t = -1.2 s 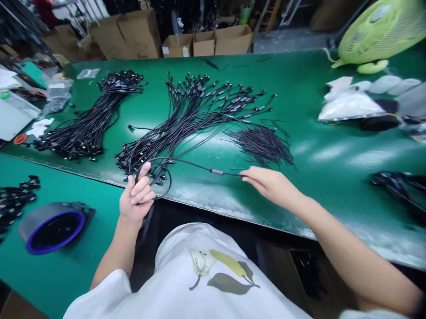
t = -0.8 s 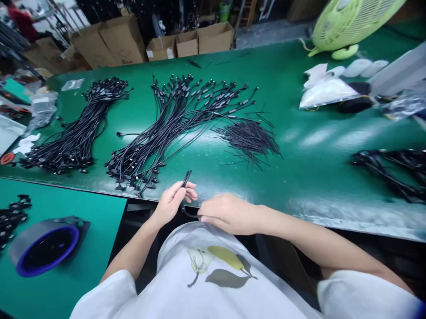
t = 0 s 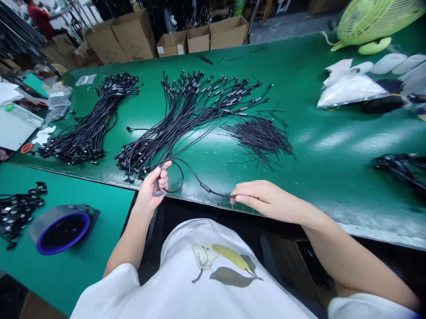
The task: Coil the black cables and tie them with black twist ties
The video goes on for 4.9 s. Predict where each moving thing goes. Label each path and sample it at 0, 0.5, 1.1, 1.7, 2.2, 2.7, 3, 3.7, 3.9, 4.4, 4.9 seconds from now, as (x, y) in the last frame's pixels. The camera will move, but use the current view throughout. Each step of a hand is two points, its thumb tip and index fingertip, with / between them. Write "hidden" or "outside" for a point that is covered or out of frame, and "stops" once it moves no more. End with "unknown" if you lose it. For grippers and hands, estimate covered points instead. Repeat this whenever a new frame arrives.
black cable: (178, 173) (201, 192) (206, 192) (207, 206) (208, 224) (211, 220) (208, 236) (213, 216) (213, 214) (215, 196) (221, 181)
left hand: (159, 168)/(168, 163) (200, 194)/(204, 203) (201, 190)/(206, 204) (214, 212)/(214, 217) (218, 233)/(221, 226) (218, 228)/(220, 222) (209, 237)/(214, 244) (213, 220)/(209, 225) (212, 218)/(211, 223) (216, 199)/(213, 209) (220, 185)/(219, 191)
right hand: (236, 196)/(235, 207) (204, 197)/(209, 203) (214, 174)/(207, 183) (224, 189)/(214, 191) (216, 221)/(218, 216) (215, 231)/(216, 209) (218, 231)/(211, 218) (216, 218)/(222, 217) (215, 219)/(222, 219) (261, 153)/(253, 154) (292, 136)/(287, 138)

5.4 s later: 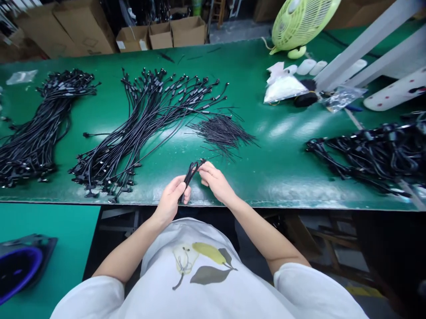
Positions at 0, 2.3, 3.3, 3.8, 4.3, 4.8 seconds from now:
black cable: (189, 177) (180, 177) (190, 170) (240, 165) hidden hidden
left hand: (187, 182)/(191, 179) (184, 182)/(190, 188) (190, 180)/(195, 170) (209, 198)/(215, 178) (152, 175)/(147, 162) (148, 163)/(148, 158)

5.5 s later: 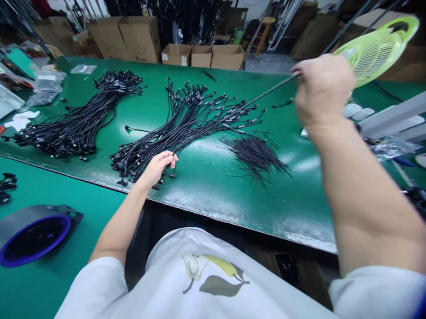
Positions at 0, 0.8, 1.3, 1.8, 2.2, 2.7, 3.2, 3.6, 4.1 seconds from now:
black cable: (230, 115) (228, 188) (207, 179) (217, 186) (217, 199) (220, 209) (218, 199) (220, 216) (223, 216)
left hand: (172, 159)/(175, 161) (216, 195)/(221, 198) (196, 173)/(201, 176) (215, 185)/(216, 198) (222, 209)/(216, 215) (229, 218)/(229, 219) (223, 207)/(219, 214) (224, 216)/(217, 223) (230, 216)/(224, 223)
right hand: (298, 78)/(289, 72) (250, 186)/(247, 185) (239, 219)/(242, 225) (233, 179)/(225, 188) (231, 193)/(226, 203) (228, 199)/(225, 197) (233, 193)/(228, 187) (221, 215)/(225, 214) (227, 214)/(226, 216)

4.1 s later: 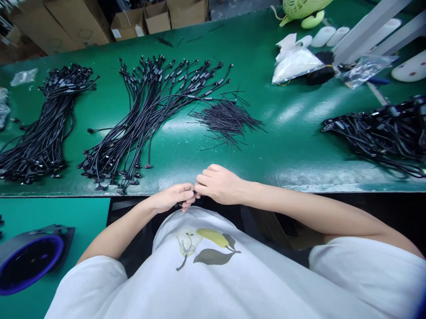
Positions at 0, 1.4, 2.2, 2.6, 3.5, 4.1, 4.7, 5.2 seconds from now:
black cable: (194, 192) (197, 171) (179, 167) (175, 166) (214, 212) (223, 163) (200, 183) (201, 184)
left hand: (197, 191)/(197, 198) (198, 181)/(198, 182) (177, 160)/(184, 175) (170, 157)/(184, 163) (189, 187)/(192, 163) (165, 178)/(166, 181) (192, 186)/(194, 193) (191, 188)/(202, 193)
right hand: (198, 189)/(201, 190) (205, 170)/(201, 155) (189, 167)/(185, 156) (183, 181)/(182, 175) (198, 170)/(202, 167) (252, 174)/(247, 180) (212, 189)/(210, 192) (214, 176)/(213, 180)

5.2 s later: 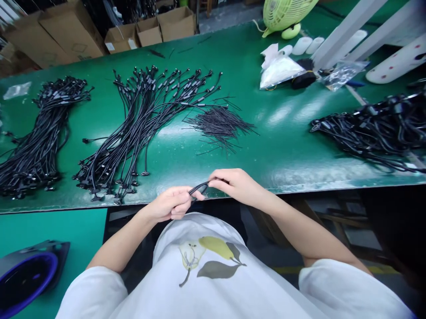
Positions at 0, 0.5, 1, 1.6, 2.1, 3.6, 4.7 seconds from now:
black cable: (198, 190) (166, 162) (184, 179) (189, 180) (192, 186) (188, 175) (190, 168)
black twist tie: hidden hidden hidden hidden hidden (245, 121) (189, 172)
left hand: (188, 194)/(199, 199) (142, 171)/(150, 160) (191, 188)/(194, 193) (179, 181)/(186, 195) (191, 194)/(198, 202) (187, 179)/(188, 189) (192, 174)/(196, 169)
right hand: (210, 181)/(210, 185) (234, 174)/(225, 167) (196, 200)/(202, 200) (198, 162)/(199, 175) (195, 174)/(192, 180) (251, 121)/(245, 123) (199, 179)/(197, 181)

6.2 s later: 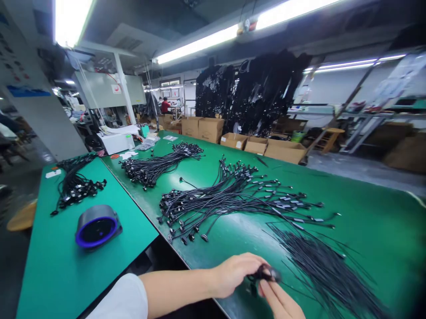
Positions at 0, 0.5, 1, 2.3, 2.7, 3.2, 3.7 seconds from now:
black cable: (261, 276) (242, 288) (262, 285) outside (305, 315) (292, 313) hidden
left hand: (258, 269)/(275, 278) (248, 255)/(254, 296) (258, 296)/(266, 286) (295, 299)/(297, 279) outside/(315, 308) outside/(314, 318) (241, 294)/(240, 288)

